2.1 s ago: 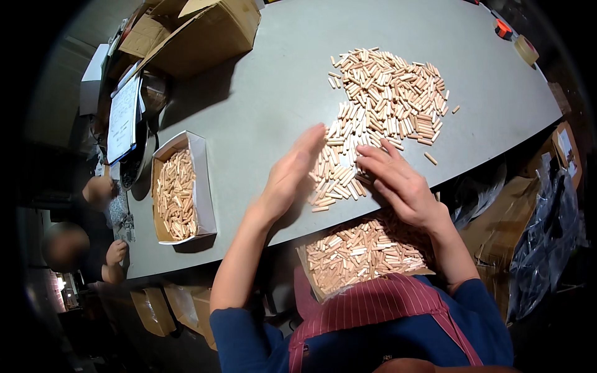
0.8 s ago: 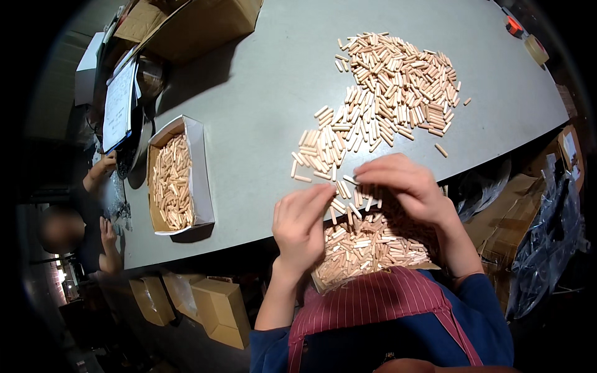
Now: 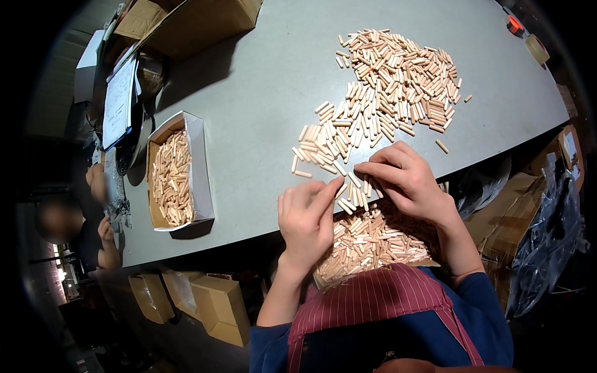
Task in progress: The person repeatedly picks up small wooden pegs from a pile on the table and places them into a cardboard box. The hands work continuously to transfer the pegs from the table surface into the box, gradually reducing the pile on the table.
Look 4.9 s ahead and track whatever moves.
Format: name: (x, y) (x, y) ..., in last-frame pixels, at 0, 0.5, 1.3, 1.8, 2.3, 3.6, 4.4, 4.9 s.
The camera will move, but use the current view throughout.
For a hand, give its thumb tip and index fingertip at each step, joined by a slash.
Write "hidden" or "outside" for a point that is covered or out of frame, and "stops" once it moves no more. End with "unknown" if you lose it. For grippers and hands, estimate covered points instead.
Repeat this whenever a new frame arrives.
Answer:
small bunch of wooden pegs: hidden hidden hidden hidden hidden (328, 169) (327, 155) (325, 172)
left hand: (331, 202)/(340, 179) (353, 198)/(351, 184) (260, 177)/(254, 153) (363, 207)/(341, 153) (327, 214)/(302, 162) (303, 191)/(295, 160) (356, 184)/(353, 174) (271, 179)/(270, 173)
right hand: (377, 182)/(362, 169) (378, 181)/(361, 170) (393, 184)/(372, 176) (392, 167)/(375, 147) (368, 195)/(350, 172) (364, 174)/(369, 164) (376, 175)/(374, 170) (383, 168)/(377, 155)

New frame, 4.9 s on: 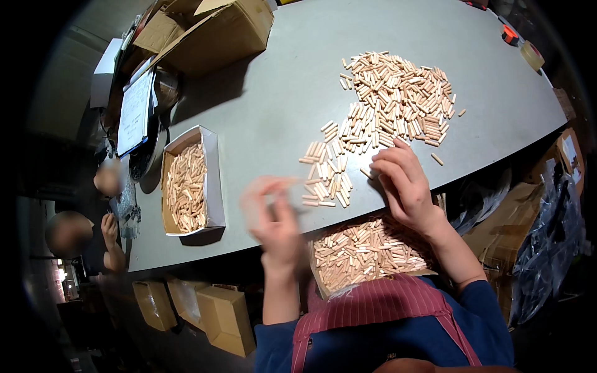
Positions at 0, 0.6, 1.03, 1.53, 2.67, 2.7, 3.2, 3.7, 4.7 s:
small bunch of wooden pegs: (328, 184) (328, 184) (350, 198) (349, 198) (354, 197) (354, 197) (361, 206) hidden hidden
small bunch of wooden pegs: hidden hidden hidden hidden hidden hidden hidden (338, 151) (349, 159)
left hand: (279, 191)/(278, 186) (297, 201)/(297, 181) (315, 199)/(321, 181) (314, 199)/(320, 181) (329, 206)/(336, 185) (329, 206)/(336, 184) (341, 210)/(352, 189) (335, 172)/(312, 130) (345, 171)/(333, 156)
right hand: (382, 182)/(376, 169) (376, 183)/(365, 168) (379, 183)/(366, 169) (382, 183)/(369, 172) (390, 175)/(377, 166) (389, 176)/(377, 167) (378, 194)/(365, 186) (385, 174)/(372, 151) (384, 177)/(374, 152)

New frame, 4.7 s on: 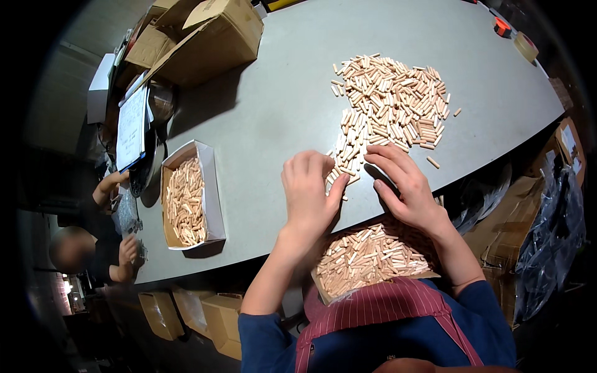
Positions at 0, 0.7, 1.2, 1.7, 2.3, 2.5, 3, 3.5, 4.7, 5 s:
small bunch of wooden pegs: (345, 166) (345, 170) (330, 182) (330, 182) (348, 174) (342, 177) (355, 176) (348, 196) (348, 197) (358, 198)
left hand: (343, 178)/(329, 164) (338, 181)/(330, 173) (190, 206)/(182, 193) (315, 147)/(309, 119) (341, 205)/(332, 159) (339, 202)/(325, 155) (345, 191)/(341, 149) (278, 180)/(280, 157) (332, 189)/(325, 152) (331, 193)/(329, 159)
right hand: (381, 182)/(371, 158) (380, 183)/(370, 161) (377, 183)/(367, 157) (370, 191)/(360, 170) (379, 176)/(370, 152) (358, 193)/(353, 162) (379, 173)/(366, 151) (402, 175)/(380, 142) (375, 180)/(362, 149) (383, 172)/(368, 146)

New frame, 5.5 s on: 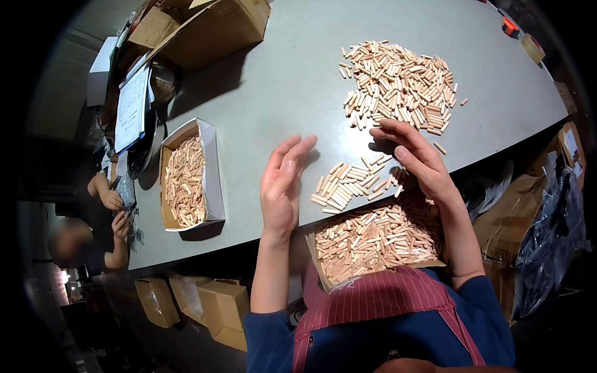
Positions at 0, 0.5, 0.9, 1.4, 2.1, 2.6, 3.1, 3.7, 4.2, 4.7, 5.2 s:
pile of wooden pegs: (397, 87) (397, 87) (397, 87) (397, 87) (397, 87) (397, 87) (397, 87) (397, 87) (397, 87) (397, 87) (381, 83)
small bunch of wooden pegs: (353, 183) (365, 202) hidden hidden hidden hidden hidden hidden hidden hidden hidden
left hand: (291, 157)/(298, 136) (345, 202)/(354, 168) (321, 182)/(334, 167) (341, 170)/(343, 148) (365, 231)/(377, 213) (382, 265)/(389, 249) (353, 250)/(359, 233) (357, 254)/(365, 232) (362, 258)/(380, 235) (327, 175)/(286, 137) (341, 177)/(298, 129)
right hand: (397, 150)/(380, 122) (387, 174)/(364, 167) (417, 136)/(385, 153) (382, 250)/(365, 234) (431, 256)/(423, 245) (401, 248)/(389, 237) (390, 237)/(377, 219) (427, 249)/(416, 233) (425, 260)/(410, 253) (431, 143)/(448, 105) (365, 134)/(361, 91)

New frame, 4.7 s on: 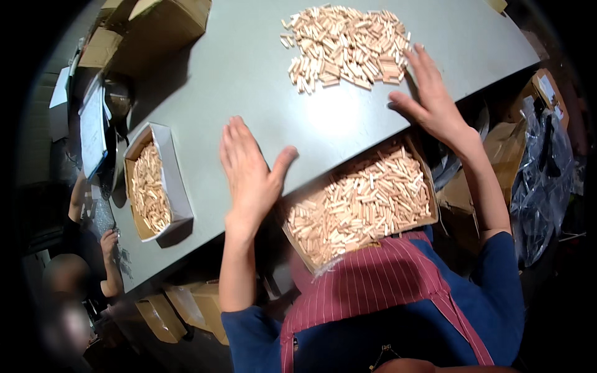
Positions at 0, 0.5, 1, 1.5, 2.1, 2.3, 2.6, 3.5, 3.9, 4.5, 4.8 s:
pile of wooden pegs: (347, 48) (325, 46) (303, 60) (306, 68) stops
left hand: (286, 151)/(237, 122) (301, 151)/(248, 111) (304, 150)/(263, 109) (309, 153)/(271, 108) (317, 160)/(286, 108) (317, 161)/(292, 113) (317, 158)/(285, 109) (331, 151)/(296, 107) (324, 149)/(302, 115) (153, 204)/(150, 200) (214, 185)/(199, 166)
right hand: (391, 97)/(403, 56) (319, 102)/(307, 60) (309, 141)/(287, 105) (322, 140)/(307, 89) (386, 89)/(377, 62) (399, 98)/(386, 78) (397, 103)/(396, 76) (341, 116)/(342, 108) (341, 124)/(339, 116) (393, 109)/(384, 88) (392, 112)/(380, 90)

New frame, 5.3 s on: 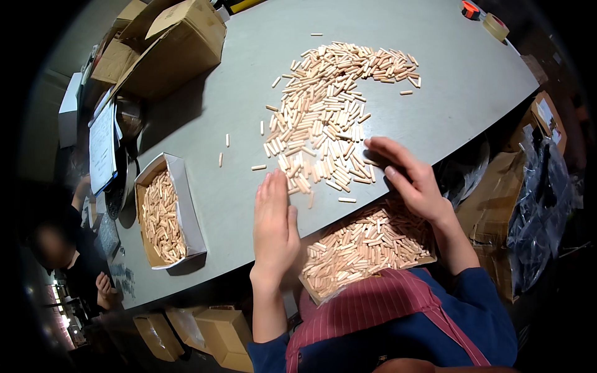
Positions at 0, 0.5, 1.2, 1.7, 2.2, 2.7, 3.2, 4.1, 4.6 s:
left hand: (289, 207)/(280, 172) (286, 205)/(270, 176) (281, 204)/(259, 178) (283, 206)/(265, 179) (282, 204)/(272, 181) (283, 205)/(277, 186) (282, 205)/(271, 182) (281, 206)/(270, 184) (281, 206)/(275, 186)
right hand: (386, 172)/(374, 142) (371, 185)/(373, 179) (384, 166)/(384, 163) (375, 178)/(354, 161) (355, 178)/(342, 165) (343, 170)/(341, 161) (343, 182)/(343, 167) (374, 157)/(369, 149) (364, 157)/(343, 138)

